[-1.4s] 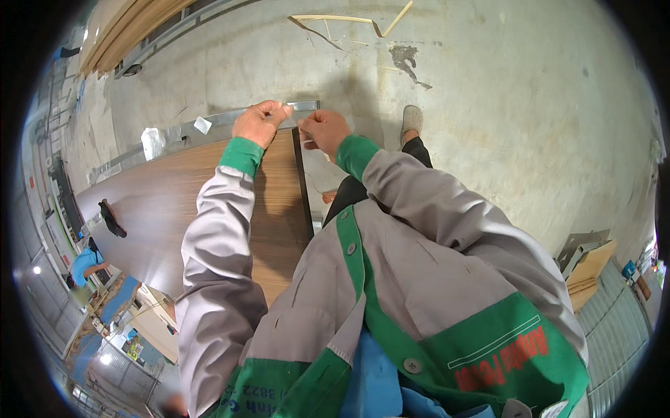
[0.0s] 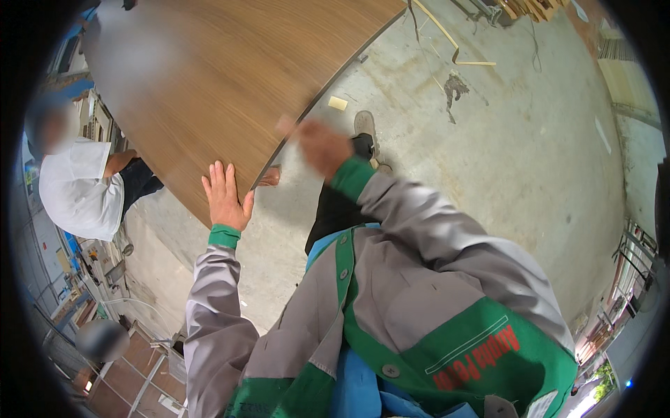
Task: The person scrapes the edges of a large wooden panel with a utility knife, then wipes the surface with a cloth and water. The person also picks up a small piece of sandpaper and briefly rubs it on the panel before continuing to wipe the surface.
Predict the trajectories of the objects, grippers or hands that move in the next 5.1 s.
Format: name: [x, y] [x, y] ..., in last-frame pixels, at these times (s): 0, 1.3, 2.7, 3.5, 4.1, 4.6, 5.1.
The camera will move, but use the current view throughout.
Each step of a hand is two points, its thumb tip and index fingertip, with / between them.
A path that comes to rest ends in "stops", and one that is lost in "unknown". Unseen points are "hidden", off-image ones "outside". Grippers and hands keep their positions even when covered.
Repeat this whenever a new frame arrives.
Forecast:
flat metal knife blade: hidden hidden [208, 213] [414, 299] [272, 240] [230, 224] [278, 245]
left hand: [251, 192]/[229, 165] [204, 245]/[203, 235] [237, 228]/[245, 211] [241, 225]/[232, 207] [226, 222]/[230, 201] [233, 221]/[247, 209] [245, 244]/[252, 224]
right hand: [304, 134]/[298, 114] [263, 180]/[251, 167] [223, 222]/[217, 219] [410, 302]/[413, 297] [272, 245]/[272, 240] [234, 224]/[231, 218] [281, 247]/[281, 242]

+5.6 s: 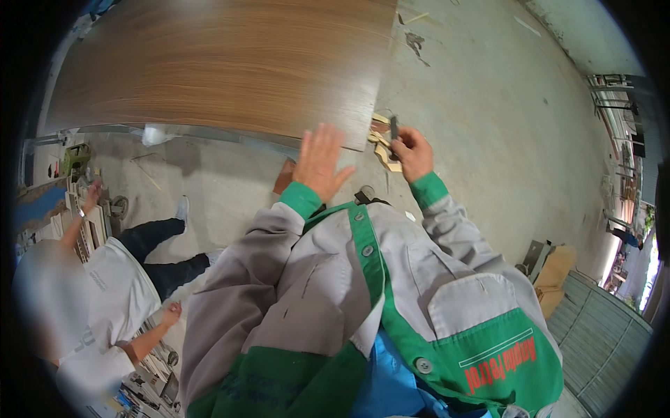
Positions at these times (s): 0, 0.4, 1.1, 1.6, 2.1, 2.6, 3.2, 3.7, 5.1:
flat metal knife blade: [394, 134] [366, 176] [389, 111] [383, 134] [376, 126] [361, 179] [377, 206] [438, 223] [462, 14]
left hand: [349, 171]/[347, 135] [344, 156]/[334, 124] [360, 148]/[340, 116] [295, 128]/[283, 99] [288, 109]/[274, 76] [359, 125]/[338, 76] [368, 152]/[350, 98] [377, 120]/[373, 91] outside
right hand: [393, 144]/[393, 134] [383, 176]/[374, 168] [391, 121]/[389, 111] [382, 140]/[375, 127] [378, 145]/[372, 131] [358, 187]/[352, 184] [383, 196]/[379, 198] [440, 221]/[433, 232] [460, 15]/[459, 17]

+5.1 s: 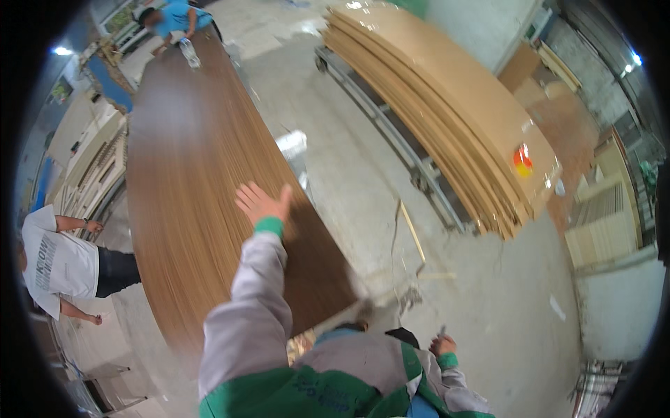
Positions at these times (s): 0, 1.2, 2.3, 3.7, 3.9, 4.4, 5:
flat metal knife blade: [441, 333] hidden hidden [269, 30] [264, 25] [255, 16] hidden
left hand: [288, 190]/[249, 184] [249, 206]/[237, 237] [228, 92]/[214, 100] [264, 50]/[265, 58] [267, 51]/[270, 59] [236, 47]/[236, 54] [229, 31]/[228, 35]
right hand: [437, 333]/[436, 334] [382, 142]/[385, 144] [330, 43]/[334, 47] [265, 29]/[267, 31] [253, 28]/[256, 28] [253, 23]/[255, 23] [239, 20]/[241, 21]

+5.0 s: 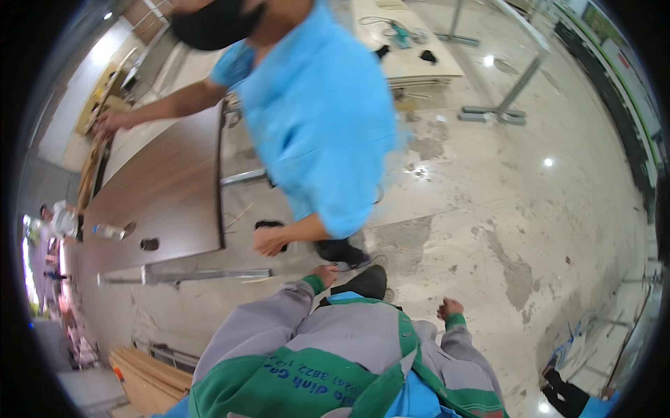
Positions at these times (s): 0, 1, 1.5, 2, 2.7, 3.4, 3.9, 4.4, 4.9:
black wiping cloth: [381, 51] [381, 51] [378, 59] [380, 32] [428, 121] [461, 348] [331, 417] [233, 365] [168, 336]
left hand: [339, 278]/[333, 273] [380, 225]/[384, 229] [419, 165]/[422, 179] [412, 133]/[414, 147] [439, 162]/[431, 168] [459, 325]/[453, 330] [347, 400]/[341, 389] [203, 387]/[193, 380] [286, 391]/[291, 392]
right hand: [445, 297]/[443, 300] [432, 117]/[437, 120] [384, 69]/[385, 65] [395, 50]/[394, 52] [403, 133]/[400, 139] [437, 347]/[438, 343] [356, 398]/[341, 394] [257, 345]/[247, 341] [191, 327]/[193, 323]

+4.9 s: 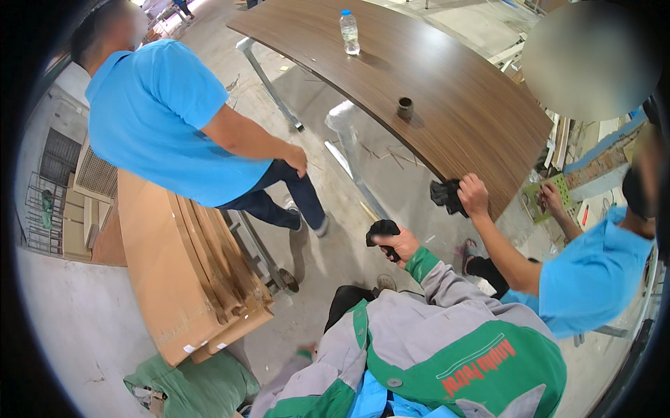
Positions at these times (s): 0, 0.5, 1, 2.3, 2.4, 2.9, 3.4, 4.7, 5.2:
black wiping cloth: [383, 236] [337, 40] [335, 23] [232, 50] [233, 51] [290, 27] [302, 26] [318, 14] [306, 22]
clear water bottle with blue cap: [350, 33] [350, 33] [348, 36] [229, 70] [230, 69] [275, 34] [295, 25] [293, 28] [290, 30]
left hand: [314, 335]/[311, 335] [265, 255]/[266, 262] [254, 107]/[254, 108] [225, 64]/[226, 70] [228, 63]/[229, 69] [270, 37]/[282, 29] [303, 32]/[302, 30] stops
right hand: [376, 234]/[375, 229] [338, 30]/[344, 28] [349, 21]/[354, 17] [250, 61]/[244, 69] [248, 60]/[247, 67] [322, 57]/[328, 62] [321, 52]/[328, 51] [322, 53]/[332, 50] [296, 51]/[312, 43]

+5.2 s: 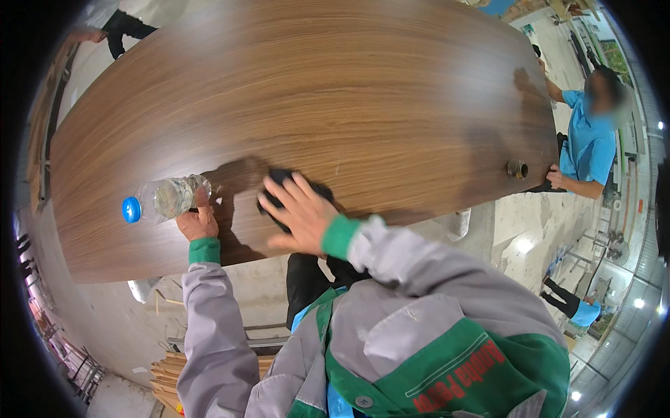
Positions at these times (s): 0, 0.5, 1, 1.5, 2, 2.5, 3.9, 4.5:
black wiping cloth: [285, 192] [294, 42] [301, 80] [434, 182] [373, 192] [353, 235] [420, 206] [428, 203]
clear water bottle with blue cap: [167, 200] [170, 215] [160, 211] [143, 193] [144, 190] [151, 166] [348, 71] [334, 74]
left hand: [202, 189]/[193, 183] [203, 200]/[184, 187] [191, 197]/[180, 186] [178, 182]/[165, 178] [176, 181]/[169, 174] [190, 165]/[172, 149] [365, 111]/[350, 90] [356, 113]/[343, 95]
right hand: [281, 226]/[276, 182] [273, 79]/[287, 57] [288, 117]/[288, 101] [411, 190]/[429, 174] [357, 206]/[369, 185] [364, 223]/[387, 225] [423, 210]/[422, 202] [445, 203]/[442, 202]

